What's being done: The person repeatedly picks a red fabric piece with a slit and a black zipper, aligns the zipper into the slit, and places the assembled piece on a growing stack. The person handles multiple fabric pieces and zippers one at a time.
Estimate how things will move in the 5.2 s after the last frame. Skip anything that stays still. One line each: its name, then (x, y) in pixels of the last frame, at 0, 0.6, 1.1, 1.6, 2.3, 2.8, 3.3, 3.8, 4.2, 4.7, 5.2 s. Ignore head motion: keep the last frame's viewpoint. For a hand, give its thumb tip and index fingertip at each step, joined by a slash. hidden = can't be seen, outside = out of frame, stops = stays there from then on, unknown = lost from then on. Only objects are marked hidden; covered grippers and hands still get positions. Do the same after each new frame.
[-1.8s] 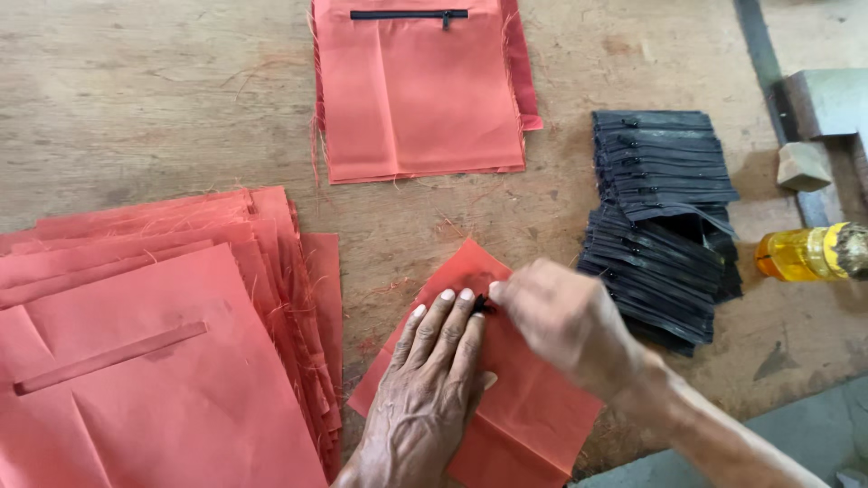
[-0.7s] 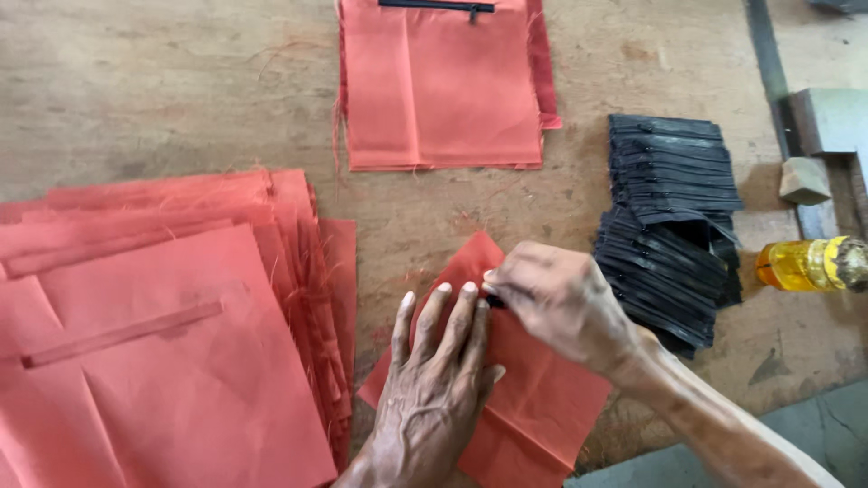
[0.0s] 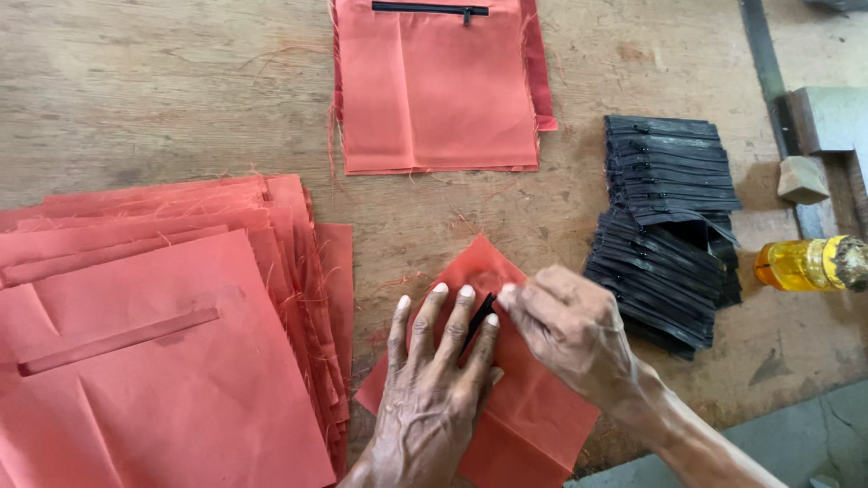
red fabric piece with black zipper: (488, 377) (490, 377) (545, 366) (491, 168) (437, 67) stops
black zipper: hidden hidden hidden hidden hidden hidden (636, 321) (644, 318) (856, 337) (552, 332) (501, 382)
black zipper: hidden hidden hidden hidden hidden hidden hidden hidden (640, 370) (637, 337) (637, 337)
left hand: (494, 371)/(487, 315) (446, 363)/(465, 298) (479, 363)/(487, 289) (407, 117)/(375, 44) (366, 9)/outside (567, 282)/(615, 248) (620, 295)/(661, 261) (612, 314)/(637, 293) (622, 335)/(656, 295) (590, 293)/(586, 271) (518, 427)/(519, 353)
right hand: (505, 293)/(519, 296) (501, 280)/(512, 250) (605, 297)/(603, 253) (625, 96)/(628, 59) outside (698, 275)/(696, 254) (656, 325)/(667, 305) (684, 327)/(690, 319) outside (611, 371)/(609, 327) (540, 380)/(538, 333)

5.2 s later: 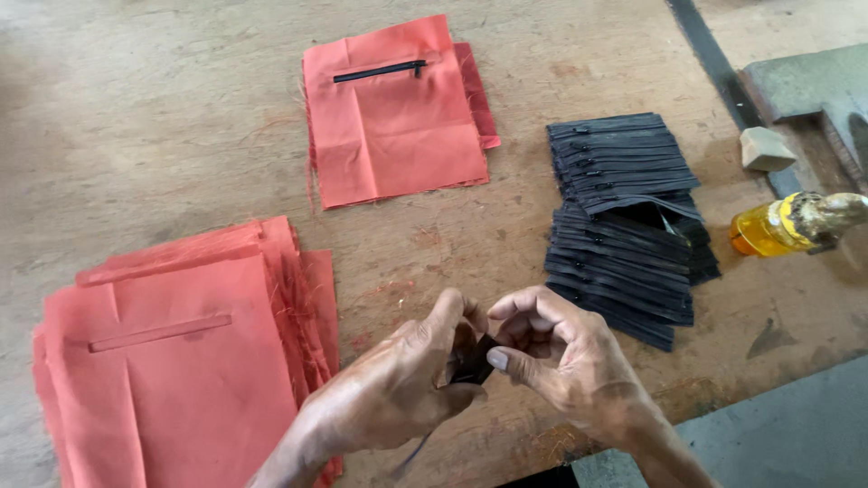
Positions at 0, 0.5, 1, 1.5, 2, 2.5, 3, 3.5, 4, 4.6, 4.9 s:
red fabric piece with slit: (174, 380) (174, 380) (174, 380) (174, 380) (174, 380) (174, 380) (151, 391) outside (366, 418) (470, 452) (460, 441)
black zipper: (468, 366) (474, 342) (467, 348) (465, 352) (446, 356) (440, 353) stops
left hand: (473, 398)/(468, 334) (458, 367)/(479, 330) (467, 364)/(462, 353) (463, 363)/(462, 347) (419, 370)/(417, 353) (391, 387)/(390, 364) (243, 379)/(236, 372) outside (312, 437)/(287, 426) (392, 444)/(395, 440) (368, 436)/(371, 429)
right hand: (497, 358)/(497, 320) (500, 351)/(511, 321) (503, 347)/(509, 339) (510, 345)/(514, 339) (512, 343)/(515, 335) (525, 327)/(523, 317) (361, 371)/(343, 343) (280, 368)/(257, 347) (479, 370)/(455, 347) (555, 411)/(558, 385) (554, 376)/(542, 370)

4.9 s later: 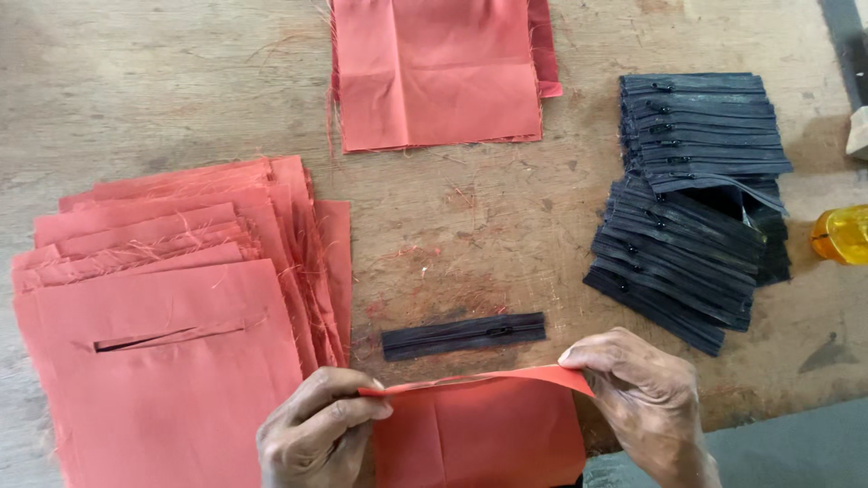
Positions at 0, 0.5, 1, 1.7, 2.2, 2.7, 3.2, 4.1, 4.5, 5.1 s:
red fabric piece with slit: (477, 434) (475, 419) (468, 420) (469, 409) (466, 401) (466, 393) (467, 386) (467, 378) (468, 377) (459, 374)
black zipper: (464, 336) (464, 336) (464, 336) (464, 336) (464, 336) (464, 336) (464, 336) (464, 336) (464, 336) (444, 325)
left hand: (375, 409)/(380, 406) (377, 400)/(373, 398) (377, 396)/(370, 397) (375, 389)/(370, 392) (376, 367)/(364, 370) (382, 362)/(361, 364) (380, 360)/(359, 361) (384, 338)/(381, 322) (386, 329)/(382, 317) (386, 329)/(385, 315)
right hand: (582, 368)/(571, 361) (567, 360)/(566, 349) (562, 358)/(568, 344) (556, 351)/(561, 337) (555, 335)/(561, 322) (552, 329)/(557, 311) (545, 323)/(548, 302) (539, 318)/(568, 300) (542, 319)/(569, 303) (483, 336)/(475, 318)

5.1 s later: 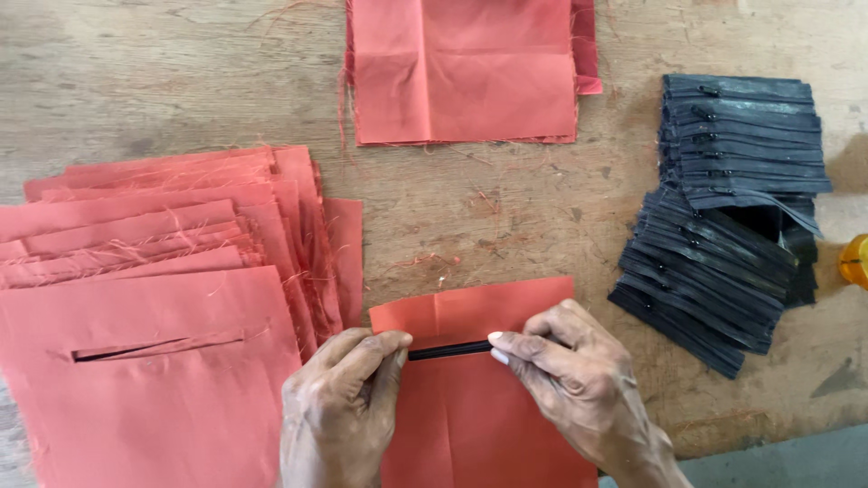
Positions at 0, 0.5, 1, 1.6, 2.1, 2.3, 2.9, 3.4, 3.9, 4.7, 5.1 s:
red fabric piece with slit: (483, 407) (481, 407) (486, 410) (492, 413) (487, 409) (488, 408) (477, 419) (484, 422) (465, 425) (498, 435) (528, 407)
black zipper: (464, 348) (461, 348) (463, 351) (471, 349) (491, 348) (475, 349) (488, 361) (463, 368) (456, 377) (489, 409) (510, 372)
left hand: (400, 347)/(400, 333) (399, 354)/(399, 335) (392, 364)/(403, 335) (477, 370)/(494, 339) (471, 363)/(478, 341) (424, 364)/(424, 349) (450, 376)/(476, 336) (480, 381)/(496, 348) (431, 378)/(419, 327) (504, 414)/(502, 340) (499, 372)/(480, 373)
right hand: (502, 357)/(495, 339) (501, 354)/(497, 336) (499, 354)/(496, 334) (520, 354)/(511, 330) (527, 354)/(521, 330) (549, 352)/(543, 327) (526, 373)/(513, 341) (518, 377)/(507, 349) (546, 372)/(542, 344) (539, 383)/(535, 364) (559, 340)/(562, 324)

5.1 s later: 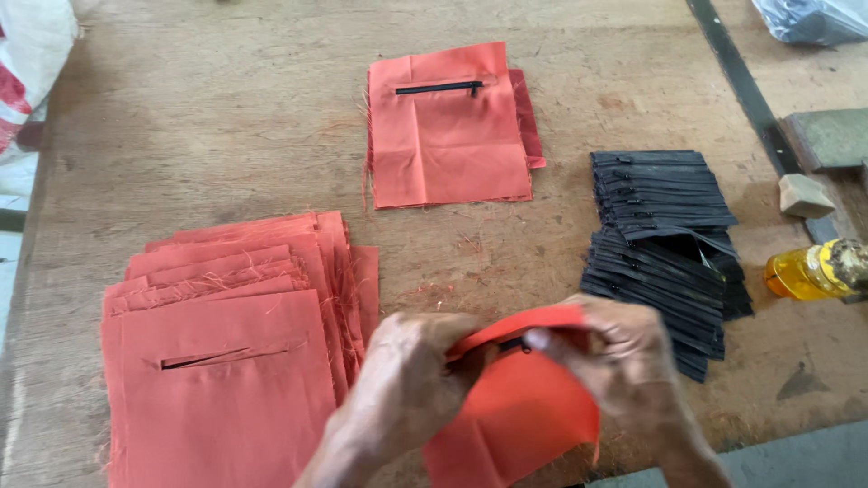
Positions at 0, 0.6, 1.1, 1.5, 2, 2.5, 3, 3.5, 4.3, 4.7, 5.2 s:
red fabric piece with slit: (515, 393) (505, 380) (514, 351) (472, 213) (448, 125) stops
black zipper: (494, 351) (508, 351) (478, 224) (463, 160) (434, 78) (432, 84) stops
black zipper: (675, 358) (675, 358) (675, 358) (675, 358) (675, 358) (675, 358) (641, 341) (624, 356) (568, 357) (543, 351) (502, 384)
left hand: (485, 351)/(471, 355) (516, 360)/(520, 298) (433, 338)/(411, 327) (374, 152)/(336, 87) (442, 171)/(432, 120) (469, 234)/(495, 208) (588, 332)/(608, 320) (604, 345)/(632, 321) (577, 340)/(573, 338) (551, 366)/(537, 351) (488, 401)/(482, 399)
right hand: (536, 341)/(537, 328) (543, 348)/(548, 335) (610, 324)/(597, 298) (556, 148)/(549, 130) (498, 81)/(503, 69) (578, 167)/(577, 127) (670, 331)/(670, 308) (652, 376)/(653, 360) (647, 369)/(633, 332) (569, 354)/(561, 338) (542, 401)/(534, 382)

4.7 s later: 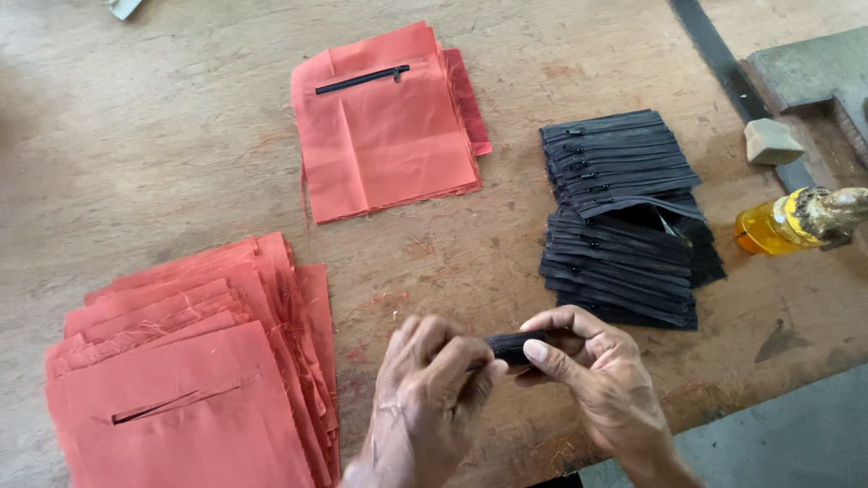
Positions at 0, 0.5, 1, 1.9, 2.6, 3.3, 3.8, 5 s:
black zipper: (505, 348) (464, 390) (462, 370) (465, 370) (444, 371) stops
red fabric piece with slit: (183, 427) (183, 427) (183, 427) (183, 427) (183, 427) (242, 429) (240, 433) (289, 410)
left hand: (502, 370)/(485, 357) (444, 413)/(436, 413) (442, 409)/(470, 367) (460, 381)/(455, 362) (412, 391)/(405, 371) (218, 403)/(211, 403) (222, 407)/(212, 403) (169, 418)/(152, 384)
right hand: (532, 347)/(525, 330) (505, 402)/(498, 382) (507, 365)/(511, 341) (514, 361)/(521, 322) (533, 350)/(534, 324) (314, 425)/(284, 402) (291, 433)/(242, 410) (313, 455)/(262, 447)

